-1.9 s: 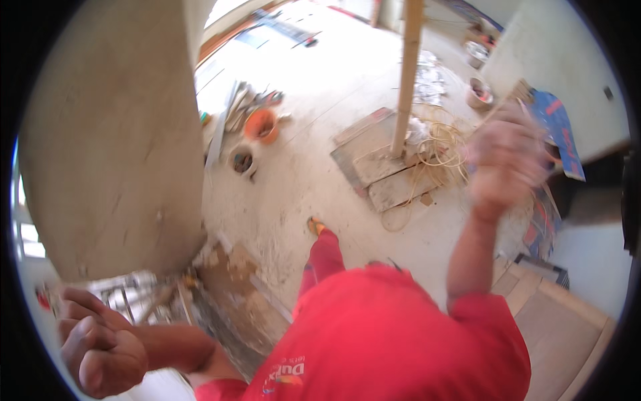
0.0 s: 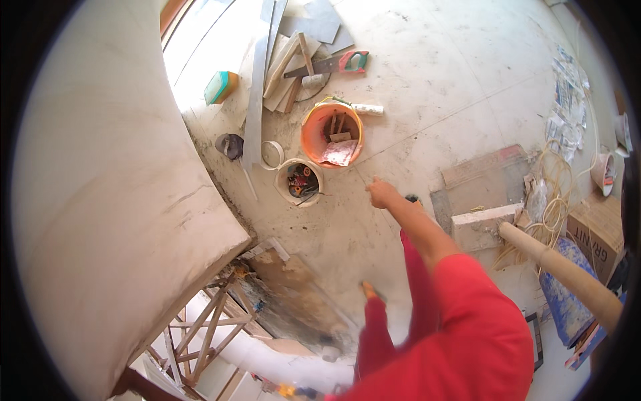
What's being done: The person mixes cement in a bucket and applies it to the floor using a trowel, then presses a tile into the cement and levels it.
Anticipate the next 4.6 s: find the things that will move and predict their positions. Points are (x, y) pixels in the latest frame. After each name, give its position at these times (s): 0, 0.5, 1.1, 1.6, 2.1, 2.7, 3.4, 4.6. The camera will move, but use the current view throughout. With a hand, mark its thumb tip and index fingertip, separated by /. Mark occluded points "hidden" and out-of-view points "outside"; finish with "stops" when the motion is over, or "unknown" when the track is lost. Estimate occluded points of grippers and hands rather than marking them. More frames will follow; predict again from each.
pink and white plastic scraper piece: (340, 152) (340, 152) (333, 230) (343, 376) outside outside (349, 331) (345, 343)
right hand: (373, 198)/(369, 193) (351, 173)/(354, 169) (328, 208)/(326, 207) (319, 368)/(317, 365) outside outside/(348, 400) (352, 337)/(348, 331) (342, 342)/(343, 339)

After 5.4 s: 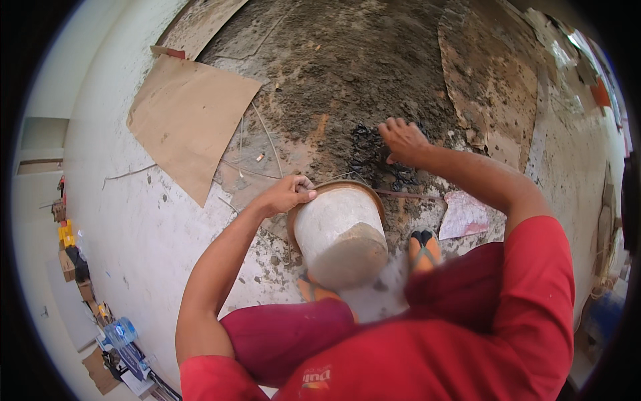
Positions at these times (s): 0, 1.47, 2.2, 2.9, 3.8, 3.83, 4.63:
pink and white plastic scraper piece: (464, 216) (464, 216) (464, 216) (464, 216) (464, 216) (464, 216) (449, 167)
white cement-stained bucket: (339, 233) (294, 119) (291, 123) stops
black plastic bag: (386, 155) (334, 31) (433, 24) (499, 96) stops
thin reddish cable: (406, 194) (406, 194) (406, 194) (373, 177) (217, 270) (217, 268) (249, 269)
thin pale wire: (269, 140) (269, 140) (269, 140) (290, 210) (200, 236) (204, 229) (204, 216)
left hand: (317, 195)/(312, 194) (301, 164)/(304, 162) (299, 173)/(301, 165) (288, 192)/(277, 174) (205, 265)/(203, 247) (206, 257)/(203, 239) (249, 149)/(254, 152)

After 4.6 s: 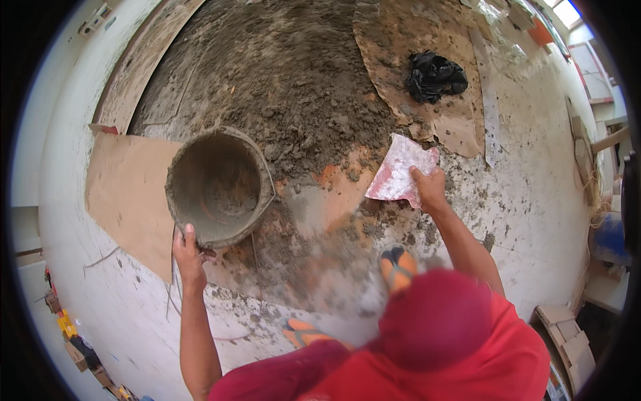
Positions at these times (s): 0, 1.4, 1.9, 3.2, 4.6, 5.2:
pink and white plastic scraper piece: (402, 172) (291, 102) (243, 72) (324, 187) (227, 142) (387, 152)
white cement-stained bucket: (219, 187) (222, 187) (217, 206) (198, 234) (199, 233) (195, 238)
left hand: (189, 224)/(197, 223) (189, 227)/(194, 222) (182, 240)/(184, 235) (176, 269)/(179, 264) stops
right hand: (412, 170)/(412, 166) (288, 92)/(293, 95) (246, 87)/(248, 85) (337, 181)/(337, 176) (233, 151)/(227, 144) (396, 150)/(397, 147)

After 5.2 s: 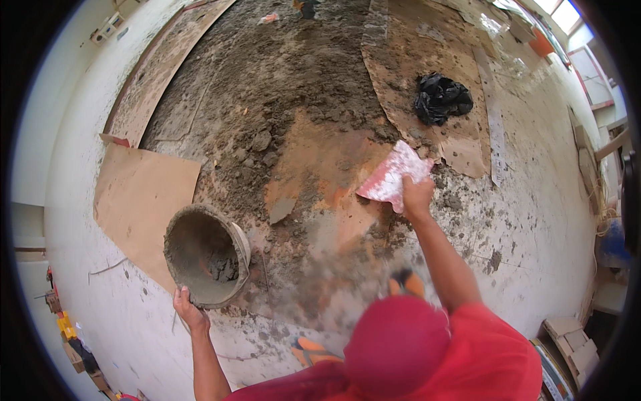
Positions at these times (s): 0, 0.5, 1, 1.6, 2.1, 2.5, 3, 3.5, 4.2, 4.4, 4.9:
pink and white plastic scraper piece: (396, 175) (345, 101) (338, 87) (320, 93) (193, 197) (189, 124) (334, 163) (319, 124) (284, 87) (273, 120) (256, 159)
white cement-stained bucket: (206, 256) (212, 253) (208, 257) (209, 256) (213, 247) (204, 248) (154, 223) (148, 230) stops
left hand: (186, 285)/(188, 279) (184, 287)/(187, 279) (186, 291)/(187, 284) (183, 288)/(183, 281) (194, 271)/(197, 264) (197, 278)/(200, 273) (162, 257)/(165, 255) (154, 265)/(163, 263) (239, 195)/(222, 196) (243, 177)/(226, 179) (237, 172)/(227, 174)
right hand: (404, 173)/(405, 170) (344, 94)/(353, 96) (333, 77)/(341, 79) (311, 89)/(309, 86) (203, 205)/(180, 180) (204, 129)/(175, 109) (336, 164)/(343, 160) (325, 115)/(327, 111) (283, 90)/(292, 82) (279, 121)/(285, 118) (265, 170)/(266, 167)

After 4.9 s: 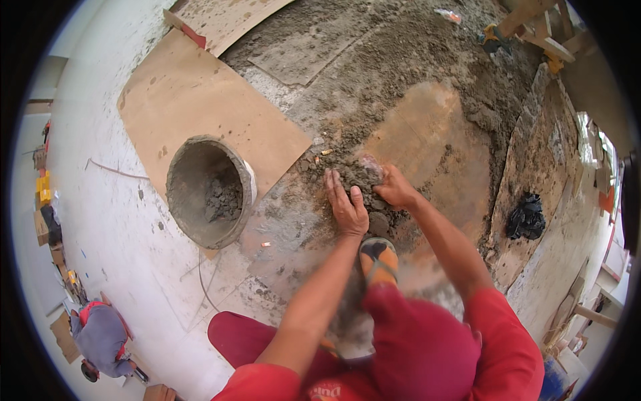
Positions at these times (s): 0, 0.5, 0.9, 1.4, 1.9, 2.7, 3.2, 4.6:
pink and white plastic scraper piece: (371, 167) (289, 133) (413, 161) (482, 163) (498, 119) (468, 101) (240, 139) (403, 188)
left hand: (357, 185)/(335, 168) (242, 151)/(232, 130) (220, 203)/(211, 192) (237, 213)/(225, 207) (231, 221)/(221, 219) (239, 217)/(232, 206) (165, 197)/(175, 173) (368, 229)/(348, 209)
right hand: (375, 186)/(376, 182) (291, 155)/(276, 138) (428, 165)/(424, 160) (490, 169)/(490, 174) (499, 108)/(502, 116) (468, 97)/(468, 90) (248, 135)/(240, 105) (415, 187)/(424, 182)

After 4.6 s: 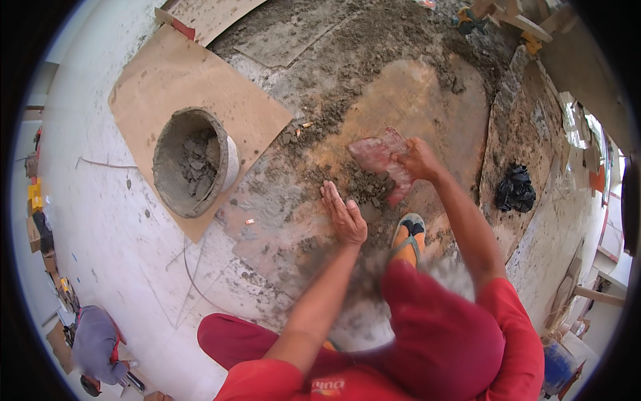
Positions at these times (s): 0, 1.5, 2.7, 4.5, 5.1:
pink and white plastic scraper piece: (384, 160) (442, 128) (474, 71) (441, 26) (428, 12)
white cement-stained bucket: (194, 162) (200, 162) (186, 172) (208, 168) (208, 168)
left hand: (351, 200)/(330, 182) (228, 175)/(209, 166) (207, 190)/(189, 182) (331, 155)/(322, 134) (336, 164)/(323, 142)
right hand: (395, 158)/(403, 153) (446, 121)/(443, 113) (482, 65)/(488, 68) (457, 37)/(452, 23) (432, 10)/(432, 6)

